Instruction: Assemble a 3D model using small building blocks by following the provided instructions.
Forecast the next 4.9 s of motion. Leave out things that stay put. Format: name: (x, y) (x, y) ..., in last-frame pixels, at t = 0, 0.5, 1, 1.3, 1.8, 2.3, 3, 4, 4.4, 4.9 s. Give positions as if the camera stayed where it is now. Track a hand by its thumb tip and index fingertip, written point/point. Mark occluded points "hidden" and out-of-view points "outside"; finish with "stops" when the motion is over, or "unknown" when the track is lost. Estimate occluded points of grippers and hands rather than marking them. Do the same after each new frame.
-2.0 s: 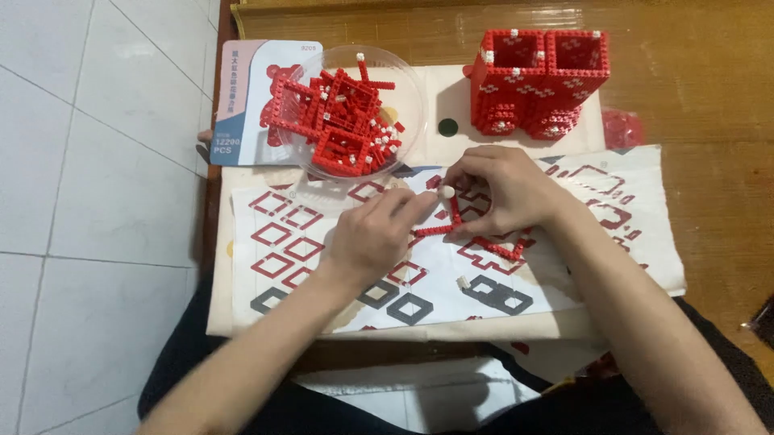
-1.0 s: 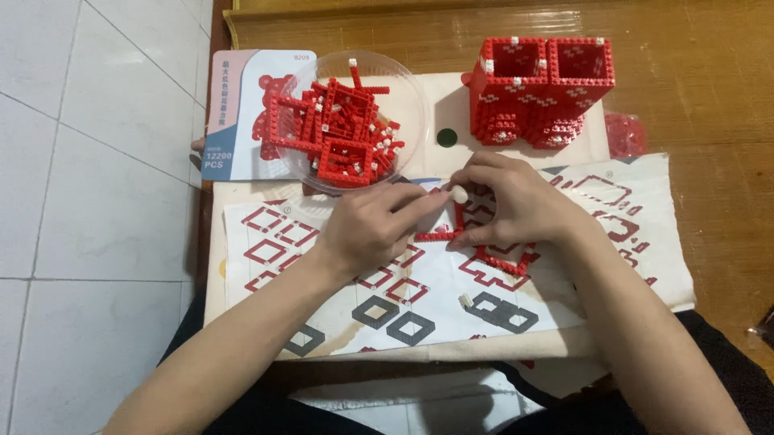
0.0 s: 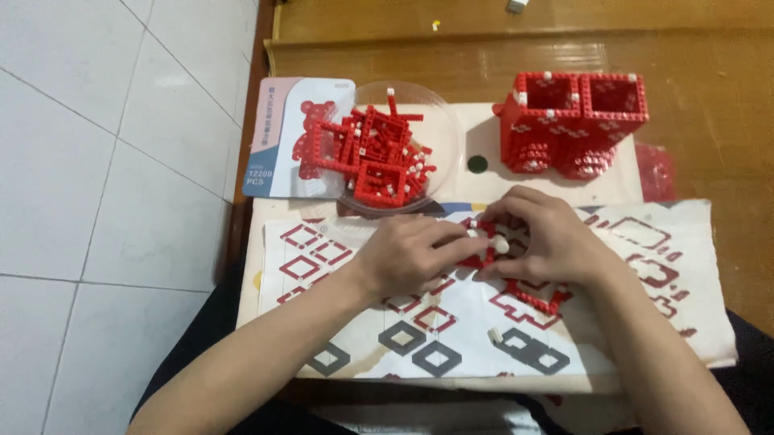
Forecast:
small cream toy mallet: (497, 244) (484, 227) (485, 234) (470, 233) (479, 288) (464, 284) (437, 276) stops
open red block frame with a white brick: (486, 256) (485, 258) (491, 259) (491, 260) (518, 239) (536, 242) (488, 274) (485, 272) (475, 275) (475, 300)
left hand: (469, 252)/(485, 244) (458, 248)/(474, 236) (461, 255)/(479, 240) (447, 252)/(462, 241) (449, 287)/(457, 291) (468, 302)/(462, 300) (285, 115)/(302, 117) (346, 134)/(360, 125) (350, 134)/(362, 126) (359, 130)/(366, 119)
right hand: (481, 279)/(483, 217) (480, 280)/(481, 221) (485, 284)/(478, 223) (488, 289)/(480, 223) (515, 261)/(511, 205) (523, 270)/(544, 186) (476, 322)/(487, 242) (480, 314)/(498, 232) (470, 302)/(474, 248) (484, 319)/(459, 286)

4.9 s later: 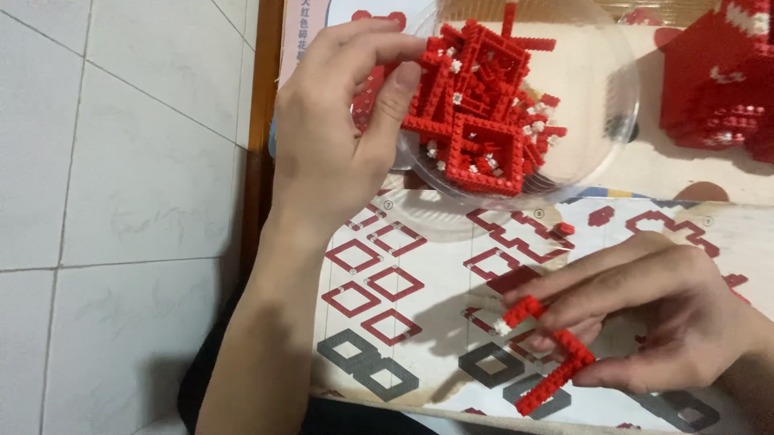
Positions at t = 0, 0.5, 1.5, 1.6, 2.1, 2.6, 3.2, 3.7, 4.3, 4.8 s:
open red block frame with a white brick: (566, 347) (562, 343) (648, 350) (674, 311) (692, 213) (664, 211) (650, 226) (671, 257) (663, 242) (662, 236)
tiny red brick: hidden hidden hidden hidden hidden hidden hidden (653, 246) (656, 233) (655, 224)
left hand: (411, 68)/(422, 47) (382, 52)/(403, 26) (400, 142)/(448, 177) (447, 118)/(477, 149) (450, 104)/(483, 114) (528, 123)/(562, 106) (587, 148)/(627, 141) (642, 260)/(658, 220) (650, 247)/(662, 214) (627, 226)/(651, 210)
right hand: (579, 379)/(541, 320) (576, 372)/(545, 327) (662, 352)/(625, 326) (688, 288)/(656, 268) (707, 174)/(689, 139) (676, 174)/(654, 141) (661, 194)/(634, 159) (663, 259)/(657, 234) (668, 239)/(654, 228) (657, 233)/(651, 223)

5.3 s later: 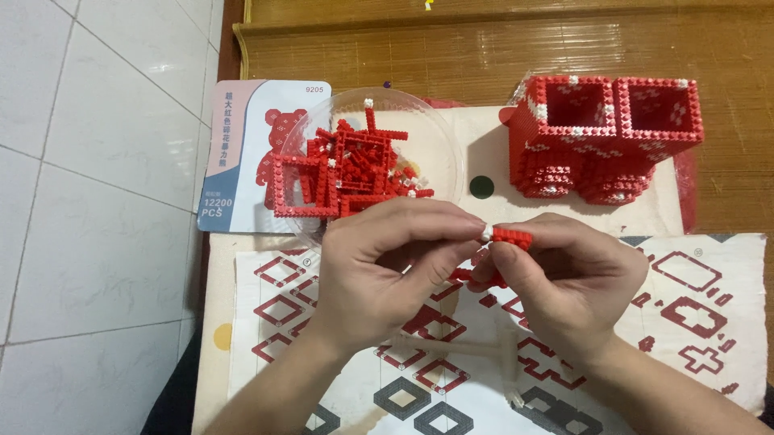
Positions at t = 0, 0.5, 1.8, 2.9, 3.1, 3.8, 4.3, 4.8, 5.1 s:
small cream toy mallet: (462, 347) (462, 347) (462, 347) (462, 347) (500, 353) (495, 203) (502, 191) (495, 195) (500, 197)
open red block frame with a white brick: (503, 248) (503, 247) (498, 251) (535, 222) (537, 233) (513, 226) (510, 222) stops
left hand: (471, 244)/(475, 229) (467, 245)/(474, 232) (450, 244)/(467, 234) (497, 291)/(493, 283) (480, 358)/(494, 357) (448, 237)/(478, 201) (472, 229)/(490, 197) (459, 246)/(484, 200) (452, 241)/(487, 202)
right hand: (497, 246)/(498, 240) (499, 244)/(497, 240) (491, 252)/(494, 239) (519, 206)/(533, 177) (520, 204)/(545, 186) (507, 250)/(498, 203) (506, 241)/(504, 222) (500, 249)/(493, 212) (500, 237)/(515, 237)

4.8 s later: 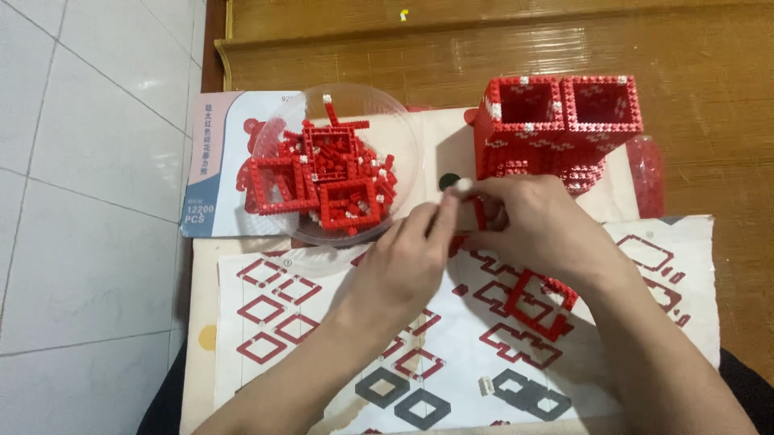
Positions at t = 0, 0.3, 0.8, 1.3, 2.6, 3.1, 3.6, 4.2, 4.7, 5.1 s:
small cream toy mallet: (462, 187) (466, 188) (470, 188) (501, 336) hidden hidden hidden (458, 326) stops
open red block frame with a white brick: (479, 215) (477, 212) (474, 215) (478, 214) (399, 300) (328, 252) (354, 233) (479, 178) (482, 151) (478, 147)
tiny red brick: hidden hidden hidden (461, 189) hidden hidden hidden hidden (435, 138) (432, 137)
left hand: (432, 238)/(453, 192) (425, 232)/(455, 194) (446, 225)/(462, 197) (475, 313)/(480, 316) (352, 283)/(342, 290) (271, 257)/(281, 254) (319, 208)/(341, 204) (327, 169)/(347, 174) (379, 174)/(368, 158) (376, 185)/(374, 181)
right hand: (471, 238)/(464, 204) (471, 228)/(485, 227) (463, 244)/(475, 209) (461, 237)/(471, 182) (443, 304)/(462, 310) unknown

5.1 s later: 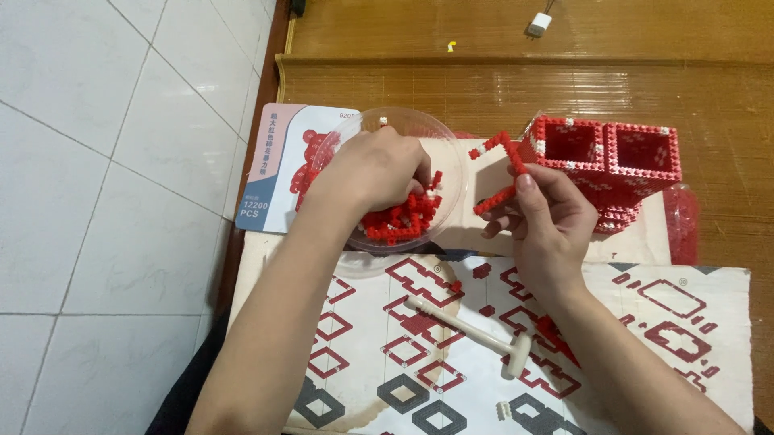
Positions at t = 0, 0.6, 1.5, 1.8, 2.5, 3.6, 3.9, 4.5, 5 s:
open red block frame with a white brick: (515, 167) (515, 171) (514, 175) (522, 202) (518, 205) stops
short red brick piece: hidden hidden (442, 185) (453, 202) (452, 203) (447, 204) stops
left hand: (415, 192)/(413, 189) (421, 216)/(413, 199) (445, 192)/(450, 170) (447, 214)/(456, 188) (444, 213)/(453, 188) (438, 213)/(448, 176) stops
right hand: (527, 179)/(514, 165) (528, 182)/(512, 173) (528, 189)/(511, 178) (528, 218)/(523, 213) (521, 223)/(523, 223) (520, 223)/(523, 223) (518, 225)/(522, 223) stops

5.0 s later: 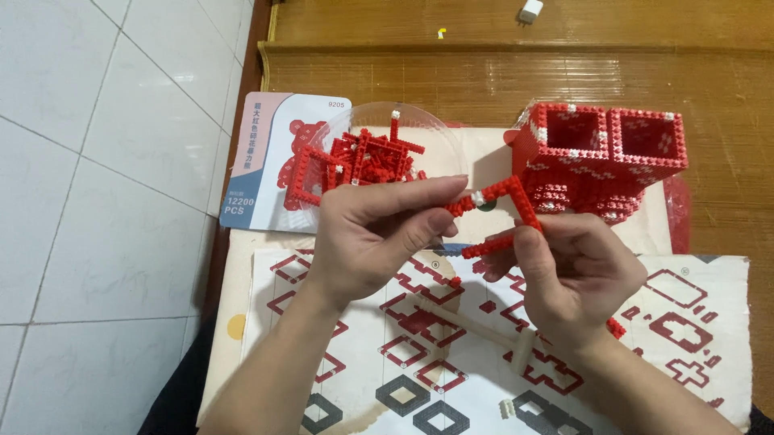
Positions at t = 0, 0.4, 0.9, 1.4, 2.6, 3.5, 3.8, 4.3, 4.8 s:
open red block frame with a white brick: (525, 208) (524, 207) (522, 208) (521, 207) (521, 209) (522, 206) (522, 208) (524, 209) (555, 252)
short red brick piece: (453, 209) (454, 209) (453, 208) (452, 207) (453, 210) (456, 205) (456, 204) (462, 199) (506, 248)
left hand: (447, 222)/(454, 185) (449, 224)/(454, 185) (446, 219)/(453, 183) (445, 220)/(451, 184) (445, 223)/(451, 187) (448, 218)/(452, 182) (448, 216)/(452, 183) (450, 209)/(460, 184) (496, 256)/(512, 232)
right hand: (525, 231)/(528, 228) (523, 230)/(527, 226) (520, 228)/(526, 227) (519, 228)/(526, 227) (519, 233)/(524, 230) (519, 232)/(526, 230) (518, 232)/(525, 229) (520, 234)/(524, 231) (537, 242)/(526, 229)

